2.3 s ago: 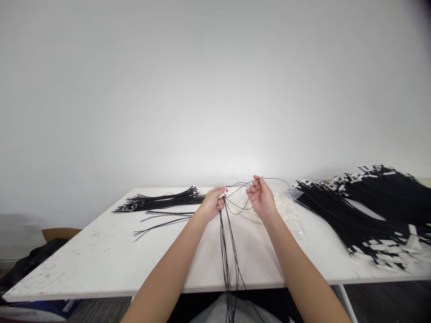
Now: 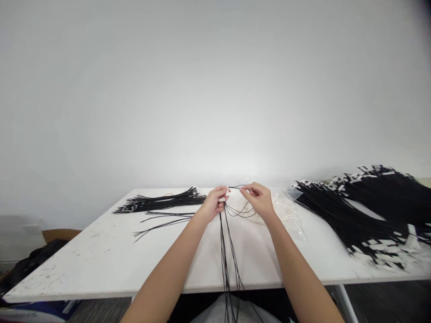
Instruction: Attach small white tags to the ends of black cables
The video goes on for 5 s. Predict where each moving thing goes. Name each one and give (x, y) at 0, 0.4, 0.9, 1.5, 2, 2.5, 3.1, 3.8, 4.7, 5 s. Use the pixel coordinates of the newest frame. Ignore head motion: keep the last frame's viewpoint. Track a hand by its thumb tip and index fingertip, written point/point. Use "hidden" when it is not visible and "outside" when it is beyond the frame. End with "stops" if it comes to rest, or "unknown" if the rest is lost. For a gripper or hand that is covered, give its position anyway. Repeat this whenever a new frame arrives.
right hand: (243, 190)/(242, 191) (242, 192)/(242, 192) (241, 193)/(238, 191) (241, 192)/(238, 192) (241, 193)/(237, 193) (241, 193)/(237, 189) (231, 210)/(224, 211) (233, 203)/(231, 205) (276, 177)/(276, 177) (245, 189)/(251, 195)

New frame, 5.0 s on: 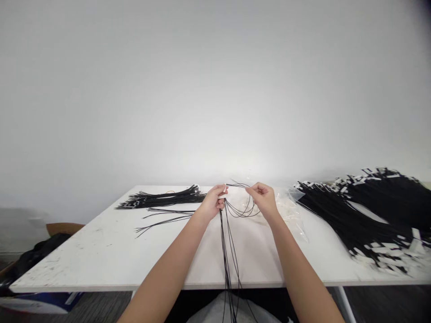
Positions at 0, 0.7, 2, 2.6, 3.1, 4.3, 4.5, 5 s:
right hand: (247, 188)/(253, 194) (244, 192)/(250, 198) (242, 193)/(239, 192) (241, 193)/(237, 193) (242, 192)/(239, 193) (235, 202)/(233, 204) (233, 204)/(228, 207) (232, 202)/(229, 204)

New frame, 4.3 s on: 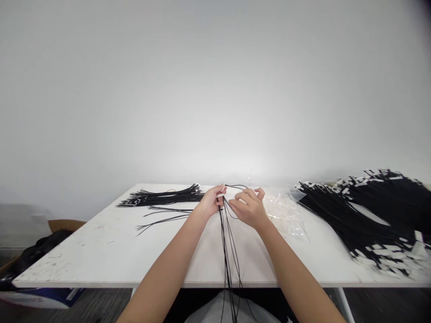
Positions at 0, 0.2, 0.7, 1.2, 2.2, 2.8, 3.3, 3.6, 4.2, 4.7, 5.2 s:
right hand: (235, 201)/(233, 204) (233, 203)/(228, 207) (232, 202)/(229, 203) (282, 178)/(276, 177) (240, 191)/(240, 192) (240, 192)/(240, 192) (240, 193)/(238, 192) (239, 194)/(237, 193) stops

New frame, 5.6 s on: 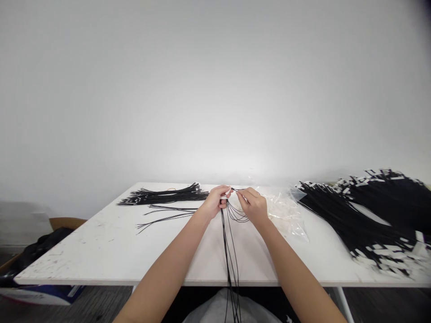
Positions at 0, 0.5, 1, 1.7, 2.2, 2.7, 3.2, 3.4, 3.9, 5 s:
right hand: (240, 194)/(237, 195) (240, 194)/(237, 195) (240, 194)/(237, 194) (240, 193)/(237, 194) (239, 197)/(235, 194) (230, 206)/(227, 209) (272, 178)/(271, 179) (294, 177)/(288, 178) (245, 188)/(247, 192) (240, 194)/(243, 199)

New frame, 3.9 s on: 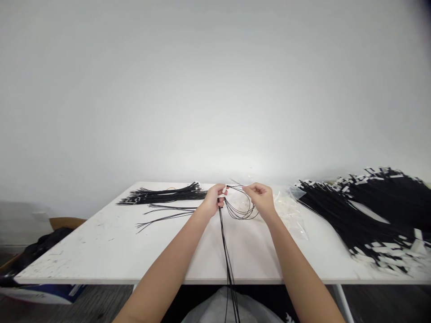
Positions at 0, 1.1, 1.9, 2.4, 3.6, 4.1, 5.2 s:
left hand: (226, 186)/(227, 189) (227, 184)/(226, 188) (232, 188)/(231, 191) (232, 189)/(231, 191) (220, 180)/(220, 182) (219, 182)/(220, 184) (222, 185)/(222, 187)
right hand: (245, 187)/(246, 191) (239, 193)/(243, 198) (239, 193)/(236, 194) (238, 194)/(236, 195) (227, 199)/(224, 193) (223, 205)/(221, 203) (222, 205)/(221, 211)

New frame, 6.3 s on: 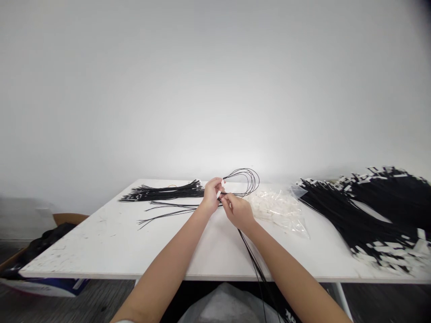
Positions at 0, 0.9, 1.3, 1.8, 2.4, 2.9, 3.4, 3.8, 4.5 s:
left hand: (222, 180)/(223, 183) (221, 179)/(220, 184) (225, 180)/(224, 184) (227, 178)/(228, 184) (228, 179)/(230, 183) (229, 179)/(231, 182) (231, 180)/(233, 183) stops
right hand: (224, 200)/(223, 200) (262, 180)/(253, 180) (288, 175)/(284, 173) (243, 190)/(241, 191) (244, 191)/(242, 194) (245, 191)/(242, 193) (243, 191)/(239, 188) (240, 193)/(237, 192) (239, 192)/(236, 187)

